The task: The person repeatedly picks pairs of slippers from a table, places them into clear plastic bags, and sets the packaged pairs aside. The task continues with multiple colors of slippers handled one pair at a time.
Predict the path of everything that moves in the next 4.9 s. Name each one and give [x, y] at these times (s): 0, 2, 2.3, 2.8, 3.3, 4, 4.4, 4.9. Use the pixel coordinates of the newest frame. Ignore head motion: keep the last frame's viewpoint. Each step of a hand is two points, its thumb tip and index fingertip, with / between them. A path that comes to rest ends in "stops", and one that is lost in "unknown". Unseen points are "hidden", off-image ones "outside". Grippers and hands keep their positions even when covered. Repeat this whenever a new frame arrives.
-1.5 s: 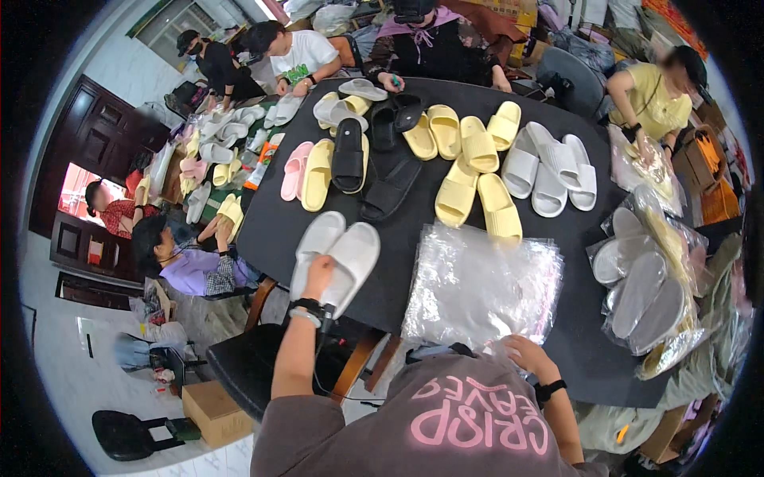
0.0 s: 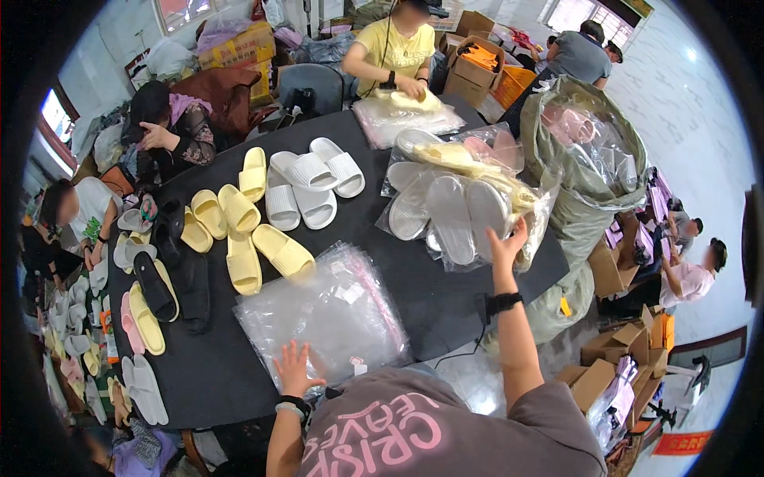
pair of light gray slippers: [468, 218] [331, 333] [325, 330] [333, 336] [441, 279] [335, 324] [342, 320] [307, 319]
clear plastic bag: [468, 218] [324, 333] [318, 330] [318, 329] [320, 331] [313, 329] stops
left hand: [325, 385]/[304, 346] [272, 351]/[268, 344] [281, 358]/[273, 344] [290, 360]/[273, 344] [298, 362]/[266, 347] [294, 362]/[269, 347] [347, 342]/[349, 328] [302, 346]/[291, 351]
right hand: [484, 232]/[515, 217] [391, 309]/[381, 319] [356, 347]/[342, 341] [337, 346]/[325, 341] [448, 283]/[445, 275] [339, 343]/[333, 325] [376, 336]/[369, 333] [384, 340]/[376, 329]

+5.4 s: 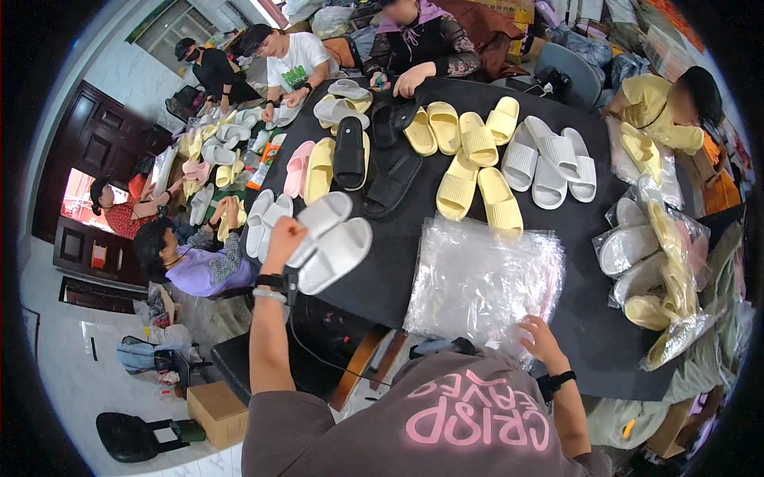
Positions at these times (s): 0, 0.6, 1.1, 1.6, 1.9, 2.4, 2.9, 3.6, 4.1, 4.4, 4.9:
pair of light gray slippers: [326, 242] [292, 236] stops
pair of yellow slippers: [677, 339] [677, 339] [677, 339] [677, 339] [677, 339] [677, 339] [677, 339] [682, 358] [598, 282] [468, 298] [481, 300]
clear plastic bag: [679, 337] [679, 337] [679, 337] [679, 337] [679, 337] [679, 337] [679, 337] [689, 354] [616, 281] [476, 298] [491, 300]
left hand: [306, 231]/[295, 233] [403, 300]/[400, 299] [415, 300]/[414, 298] [423, 311]/[422, 299] [416, 310]/[415, 296] [430, 303]/[426, 281] [441, 330]/[451, 281] [438, 336]/[450, 291] [441, 334]/[455, 294] [448, 317]/[452, 298] [425, 316]/[424, 289]
right hand: [522, 342]/[521, 327] [529, 342]/[535, 340] [534, 336]/[535, 335] [539, 322]/[536, 323] [538, 319]/[524, 325] [533, 323]/[525, 331] [552, 323]/[552, 317] [670, 387]/[679, 390] [650, 337]/[649, 319] [527, 313]/[527, 304] [536, 334]/[533, 331]

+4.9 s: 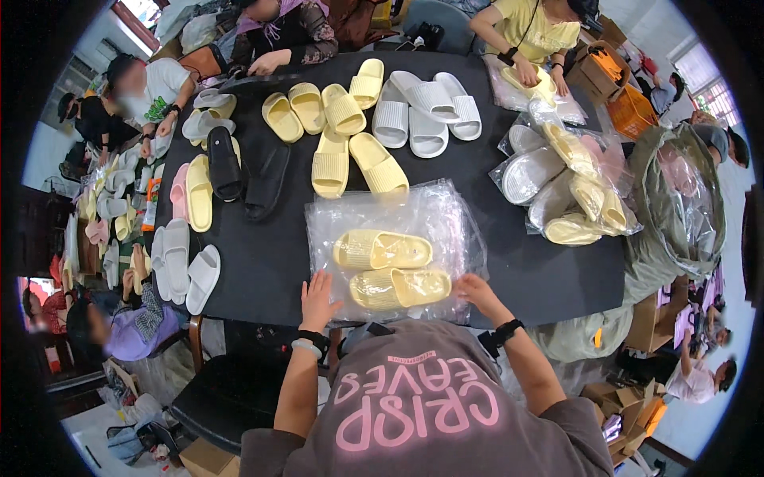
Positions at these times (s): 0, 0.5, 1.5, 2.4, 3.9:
pair of yellow slippers: [390, 268] [391, 267] [379, 262] [510, 247] [372, 251]
left hand: [340, 302]/[329, 276] [349, 278]/[349, 278] [335, 275]/[333, 268] [319, 273]/[316, 267] [352, 250]/[344, 253]
right hand: [459, 284]/[455, 282] [462, 257]/[472, 242] [401, 282]/[389, 274] [518, 262]/[516, 245] [434, 299]/[426, 289]

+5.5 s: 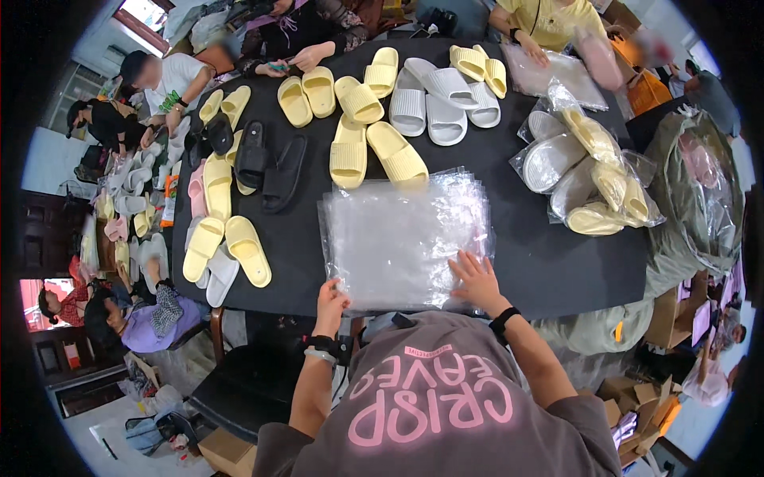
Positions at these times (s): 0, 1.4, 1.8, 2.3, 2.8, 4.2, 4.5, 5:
pair of yellow slippers: [597, 217] [597, 217] [597, 217] [598, 217] [487, 223] [422, 247] [415, 249] [407, 254]
clear plastic bag: [597, 217] [597, 217] [597, 217] [599, 217] [488, 221] [425, 247] [418, 247] [413, 251]
left hand: [347, 296]/[341, 280] [377, 297]/[357, 263] [378, 303]/[359, 262] [388, 304]/[386, 266] [391, 303]/[391, 263] [368, 257]/[372, 258] [361, 257]/[363, 256] [355, 280]/[347, 269]
right hand: [454, 295]/[452, 262] [454, 302]/[449, 271] [570, 217]/[588, 194] [579, 205]/[590, 173] [450, 217]/[457, 180] [485, 244]/[498, 227] [489, 250]/[484, 234] [464, 282]/[458, 281]

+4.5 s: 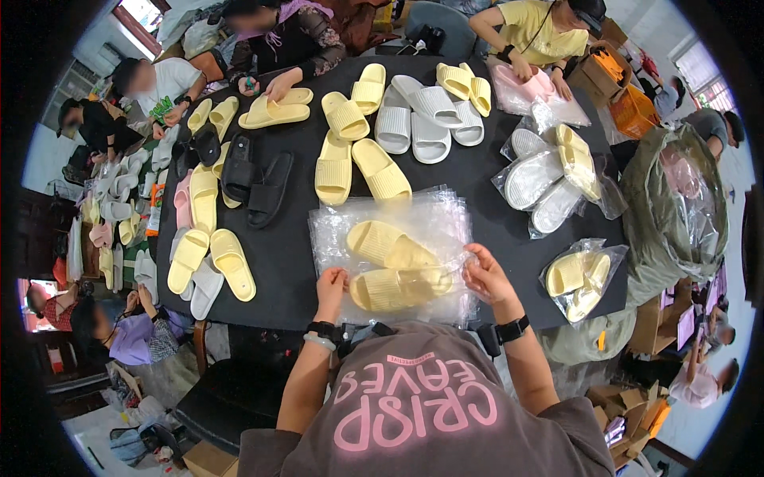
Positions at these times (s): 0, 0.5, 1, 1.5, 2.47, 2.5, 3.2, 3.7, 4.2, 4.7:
pair of yellow slippers: [398, 266] [390, 270] [393, 275] [387, 271] [430, 250] [424, 256] [423, 265] [426, 265] [408, 263] [212, 275]
clear plastic bag: [401, 264] [395, 267] [395, 269] [389, 264] [375, 267] [375, 266] [380, 262] [387, 262] stops
left hand: [344, 273]/[346, 272] [339, 296]/[331, 285] [341, 289]/[335, 289] [340, 294]/[342, 293] [348, 309]/[341, 289] [349, 310]/[342, 289] [330, 316]/[332, 292] [434, 275]/[428, 257] [411, 266]/[407, 268] [197, 253]/[193, 257]
right hand: [471, 267]/[466, 252] [446, 297]/[440, 297] [422, 295]/[418, 285] [390, 283]/[381, 266] [455, 273]/[450, 261] [438, 277]/[432, 269] [428, 283]/[424, 279] [440, 293]/[423, 278] [469, 275]/[469, 259] [448, 291]/[444, 271]

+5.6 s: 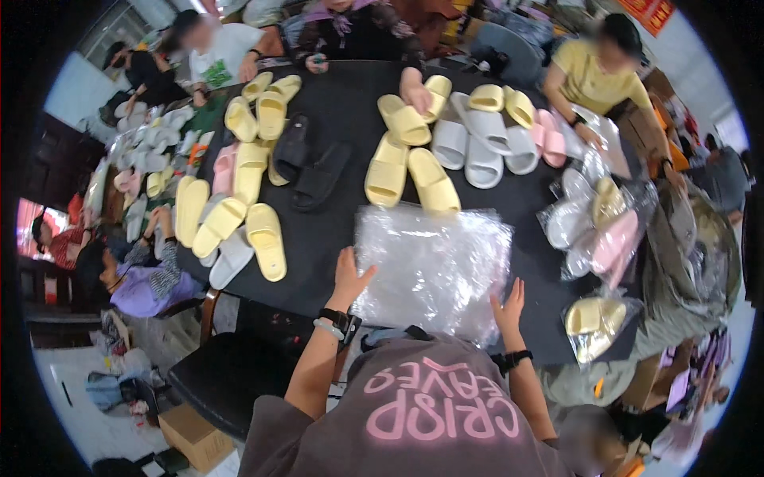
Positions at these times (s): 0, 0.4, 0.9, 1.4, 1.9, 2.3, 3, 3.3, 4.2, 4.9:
bagged pair of yellow slippers: [598, 324] [598, 324] [598, 324] [598, 324] [598, 324] [591, 321] [490, 281] [441, 278] [452, 264] [436, 271]
left hand: [375, 269]/[349, 247] [376, 277]/[352, 252] [378, 210]/[373, 214] [389, 306]/[384, 264] [384, 312]/[377, 270] [384, 324]/[383, 283] [387, 319]/[388, 285] [393, 324]/[394, 294] [368, 287]/[368, 287] [375, 289]/[374, 293]
right hand: [493, 298]/[517, 279] [475, 313]/[495, 279] [468, 316]/[460, 282] [463, 313]/[457, 283] [549, 303]/[566, 286] [590, 340]/[598, 328] [503, 311]/[505, 288] [480, 301]/[487, 282] [520, 277]/[541, 265] [491, 294]/[491, 284]

